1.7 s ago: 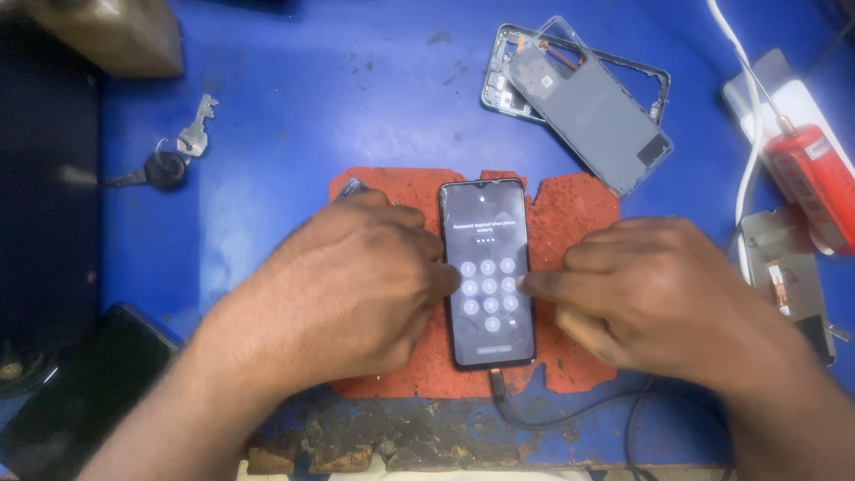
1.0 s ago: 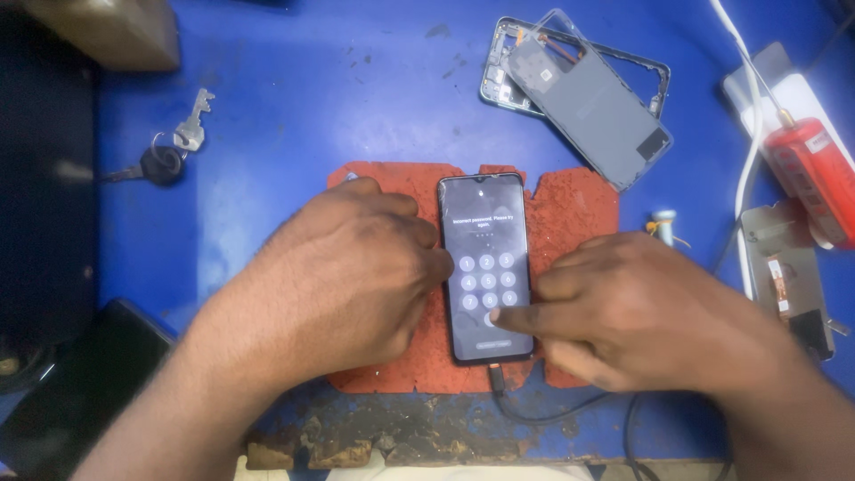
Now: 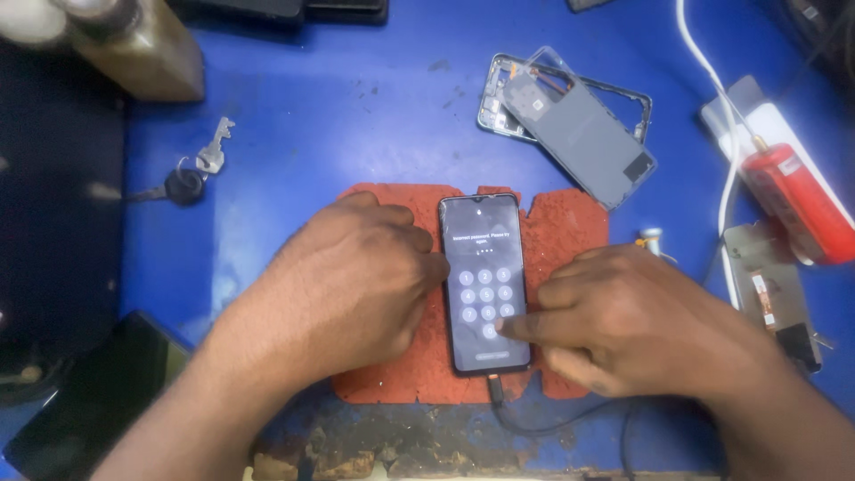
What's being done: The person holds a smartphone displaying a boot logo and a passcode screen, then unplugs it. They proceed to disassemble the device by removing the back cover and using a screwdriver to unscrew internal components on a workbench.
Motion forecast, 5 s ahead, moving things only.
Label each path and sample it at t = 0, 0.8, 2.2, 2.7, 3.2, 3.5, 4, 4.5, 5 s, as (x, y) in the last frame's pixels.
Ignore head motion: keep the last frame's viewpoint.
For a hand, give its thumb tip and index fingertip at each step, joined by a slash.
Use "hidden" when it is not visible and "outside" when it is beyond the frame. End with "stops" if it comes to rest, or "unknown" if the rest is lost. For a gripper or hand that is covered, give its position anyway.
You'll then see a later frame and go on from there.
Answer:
left hand: (403, 288)/(398, 290) (400, 284)/(406, 280) (402, 276)/(402, 278) (397, 272)/(395, 276) (416, 249)/(448, 205) (441, 249)/(456, 202) (420, 228)/(426, 217) (426, 227)/(431, 210) (420, 224)/(431, 210)
right hand: (546, 350)/(511, 331) (541, 307)/(498, 281) (564, 338)/(523, 323) (553, 373)/(507, 358) (586, 273)/(554, 256) (584, 278)/(537, 253) (589, 323)/(538, 309) (561, 343)/(512, 323) (555, 348)/(504, 329)

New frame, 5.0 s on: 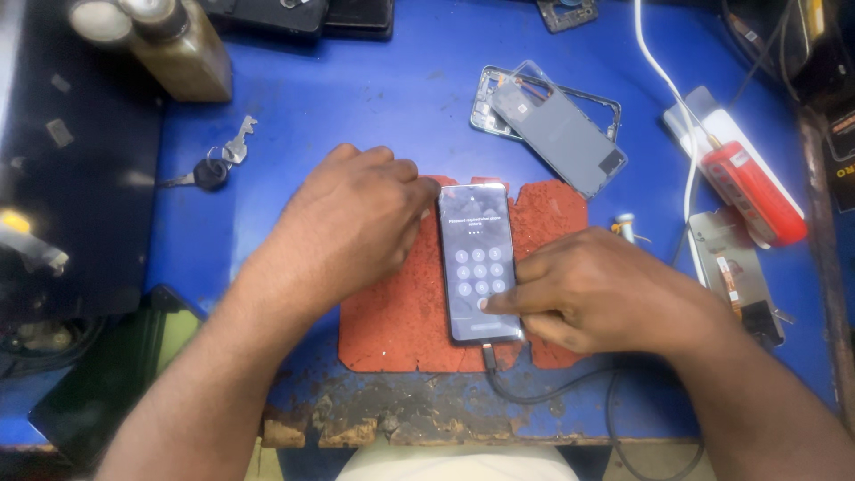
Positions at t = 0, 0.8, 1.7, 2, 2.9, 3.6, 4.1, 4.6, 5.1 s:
smartphone with lit passcode screen: (480, 263) (480, 263) (485, 254) (591, 209) (733, 138) (757, 148) stops
left hand: (412, 210)/(421, 202) (416, 233)/(418, 220) (433, 180)/(421, 184) (428, 185)/(417, 189) (402, 164)/(397, 160) (413, 162)/(399, 166) (395, 159)/(396, 167) (392, 132)/(386, 129) (316, 89)/(450, 106)
right hand: (534, 320)/(488, 306) (567, 216)/(539, 201) (470, 285)/(519, 174) (596, 230)/(618, 154) (732, 152)/(786, 104) outside unknown

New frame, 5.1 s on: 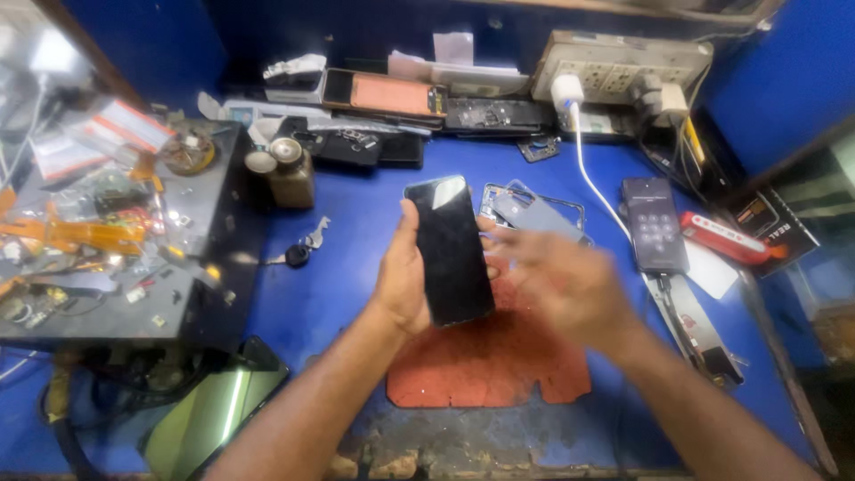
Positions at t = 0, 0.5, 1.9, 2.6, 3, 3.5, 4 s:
blue smartphone with dark screen: (449, 250) (453, 252) (487, 279) (496, 288) (541, 280) (538, 281) (552, 291)
left hand: (400, 198)/(476, 205) (388, 201)/(483, 193) (443, 235)/(515, 263) (463, 251)/(518, 270) (531, 283)/(564, 260) (529, 282)/(561, 261) (544, 294)/(561, 274)
right hand: (518, 271)/(500, 241) (549, 270)/(541, 256) (553, 279)/(544, 263) (556, 285)/(557, 255) (546, 328)/(561, 277) (539, 330)/(561, 280) (541, 323)/(574, 290)

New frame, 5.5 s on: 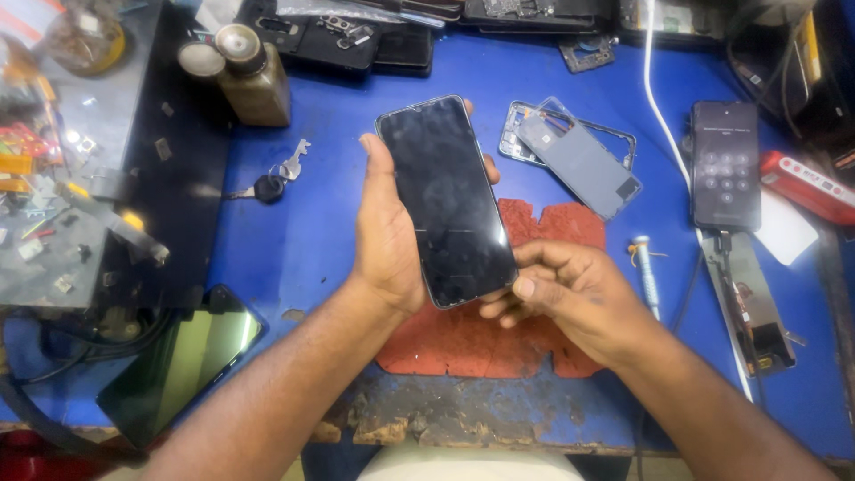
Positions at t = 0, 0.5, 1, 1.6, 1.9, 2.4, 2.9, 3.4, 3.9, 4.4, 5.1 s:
blue smartphone with dark screen: (446, 200) (452, 201) (455, 205) (454, 202) (468, 201) (513, 206) (504, 194) (540, 213) (541, 216) (566, 191) (487, 204)
left hand: (362, 130)/(461, 117) (367, 132)/(467, 149) (373, 136)/(469, 152) (365, 136)/(466, 148) (388, 141)/(492, 146) (514, 201)/(451, 89) (509, 201)/(456, 89) (483, 172)/(522, 169) (487, 168)/(534, 178) (533, 204)/(537, 119) outside
right hand: (524, 279)/(499, 268) (531, 272)/(505, 263) (533, 273)/(504, 265) (530, 283)/(505, 272) (528, 285)/(509, 270) (543, 275)/(562, 261) (541, 276)/(562, 240) (597, 259)/(608, 226) (590, 258)/(603, 229) (548, 256)/(554, 222) (498, 252)/(488, 229)

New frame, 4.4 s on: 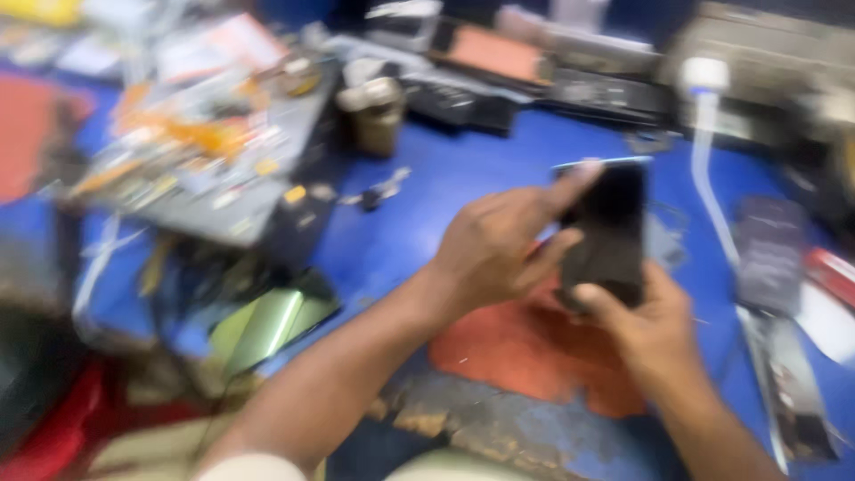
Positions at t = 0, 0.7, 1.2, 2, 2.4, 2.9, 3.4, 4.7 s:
blue smartphone with dark screen: (605, 234) (534, 237) (539, 239) (549, 236) (548, 225) (443, 297) (471, 290) (498, 306)
glossy black smartphone: (271, 325) (271, 325) (271, 325) (271, 325) (271, 325) (271, 325) (271, 325) (286, 304)
white charging cable: hidden (118, 357) (239, 379) (202, 413) (216, 400) (238, 397) (245, 393) (330, 402)
left hand: (577, 231)/(588, 162) (88, 398)/(35, 376) (319, 414)/(327, 418) (338, 436)/(349, 416) (372, 384)/(366, 378) (414, 384)/(398, 387) (417, 391)/(403, 399) (282, 356)/(237, 296)
right hand: (584, 287)/(592, 260) (539, 279)/(532, 260) (540, 280)/(534, 264) (547, 281)/(541, 252) (563, 273)/(547, 247) (439, 333)/(437, 297) (438, 353)/(457, 293) (471, 356)/(487, 316)

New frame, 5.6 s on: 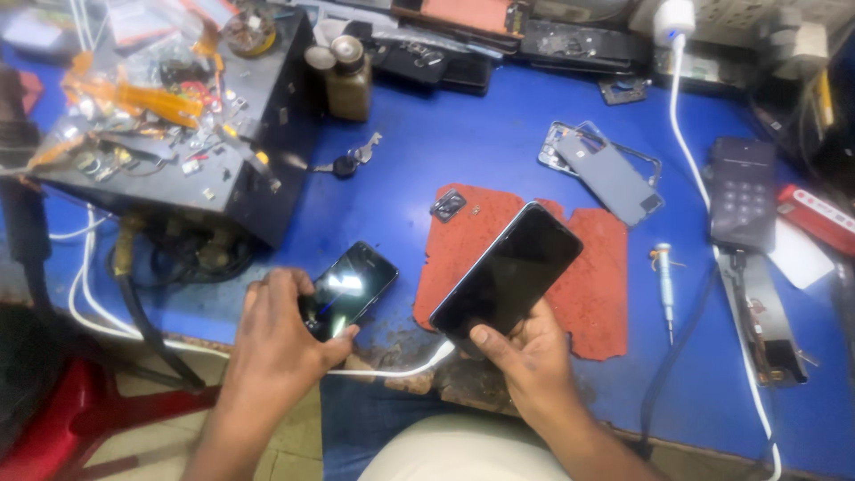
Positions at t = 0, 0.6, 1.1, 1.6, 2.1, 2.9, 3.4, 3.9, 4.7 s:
blue smartphone with dark screen: (506, 279) (510, 282) (510, 282) (513, 275) (504, 251) (460, 253) (471, 256) (485, 263) (486, 271)
glossy black smartphone: (345, 294) (438, 102) (439, 83) (428, 99) stops
white charging cable: (341, 373) (355, 371) (364, 372) (370, 368) (379, 361) (360, 380) (287, 370) (274, 369) (273, 369)
left hand: (353, 332)/(303, 282) (459, 127)/(416, 81) (461, 105)/(425, 62) (517, 131)/(507, 99) (547, 268)/(548, 162) (456, 225)/(448, 159) (430, 343)/(422, 275) (429, 348)/(427, 355) (431, 348)/(429, 357)
right hand: (479, 329)/(492, 286) (483, 330)/(494, 287) (484, 330)/(494, 289) (488, 321)/(499, 280) (499, 302)/(498, 262) (439, 343)/(435, 306) (454, 346)/(450, 305) (488, 307)/(468, 289) (486, 309)/(473, 295)

